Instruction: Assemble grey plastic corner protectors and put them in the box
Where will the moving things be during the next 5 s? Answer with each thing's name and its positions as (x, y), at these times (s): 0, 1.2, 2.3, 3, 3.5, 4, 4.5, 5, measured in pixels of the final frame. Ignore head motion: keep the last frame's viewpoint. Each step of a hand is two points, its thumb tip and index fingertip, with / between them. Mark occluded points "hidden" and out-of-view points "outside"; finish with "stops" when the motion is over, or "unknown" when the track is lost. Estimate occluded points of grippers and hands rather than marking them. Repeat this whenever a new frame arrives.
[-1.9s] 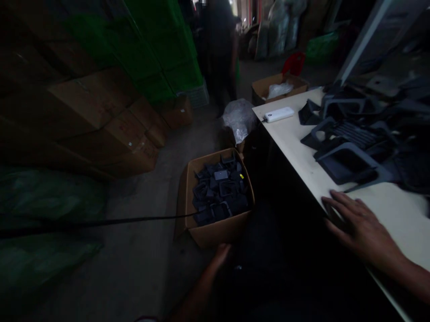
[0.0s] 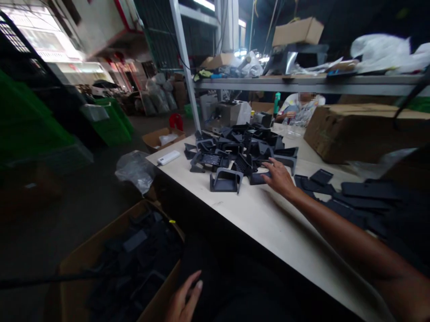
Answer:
grey ribbed plastic corner protector body: hidden (212, 234) (198, 223) (166, 209) (178, 232) (200, 243) (199, 232) (198, 232)
flat grey plastic plate with keyhole: (259, 178) (304, 187) (265, 195) (265, 195) (261, 194) (259, 199) (216, 221) (212, 227)
left hand: (199, 283)/(200, 273) (209, 221)/(213, 218) (192, 217)/(197, 208) (164, 208)/(166, 201) (164, 225)/(179, 214) (183, 228)/(205, 217) (190, 216)/(206, 209) (192, 218)/(209, 213)
right hand: (263, 175)/(262, 163) (292, 179)/(297, 172) (277, 194)/(281, 191) (221, 252)/(221, 250) (260, 199)/(258, 187) (262, 209)/(256, 192) (215, 242)/(215, 216) (212, 248)/(211, 223)

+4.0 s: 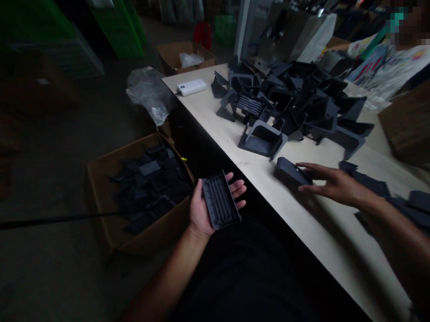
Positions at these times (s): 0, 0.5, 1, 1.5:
grey ribbed plastic corner protector body: (220, 200) (223, 190) stops
flat grey plastic plate with keyhole: (293, 174) (242, 183) (234, 187) (237, 184)
left hand: (202, 179)/(231, 175) (216, 169)/(234, 166) (219, 172)/(236, 172) (212, 169)/(232, 167)
right hand: (300, 187)/(296, 165) (244, 209)/(248, 180) (235, 212)/(238, 184) (238, 207)/(241, 181)

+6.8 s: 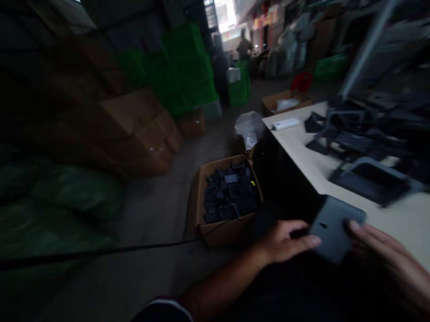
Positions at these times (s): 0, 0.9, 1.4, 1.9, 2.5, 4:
grey ribbed plastic corner protector body: (321, 224) (290, 203) (279, 206) (283, 211) (281, 222) (274, 207)
flat grey plastic plate with keyhole: (336, 229) (303, 216) (292, 216) (297, 226) (303, 232) (283, 215)
left hand: (315, 235)/(319, 234) (297, 198)/(304, 200) (283, 194)/(288, 195) (282, 199)/(294, 202) (289, 207)/(287, 214) (277, 194)/(282, 196)
right hand: (342, 222)/(328, 227) (309, 221)/(303, 215) (296, 216)/(292, 208) (305, 215)/(296, 219) (302, 209)/(300, 220) (295, 217)/(290, 223)

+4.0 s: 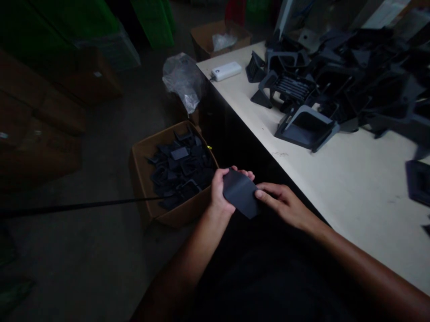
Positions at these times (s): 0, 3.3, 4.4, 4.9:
grey ribbed plastic corner protector body: (230, 183) (190, 178) hidden hidden
right hand: (256, 195)/(250, 199) (321, 220)/(333, 193) (325, 228)/(332, 190) (325, 228)/(329, 189)

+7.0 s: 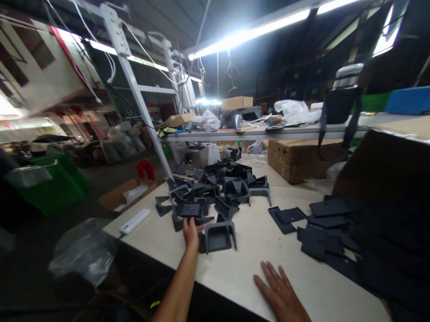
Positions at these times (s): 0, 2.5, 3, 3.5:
left hand: (193, 216)/(190, 215) (199, 234)/(222, 224) (208, 243)/(236, 239) (202, 246)/(235, 243)

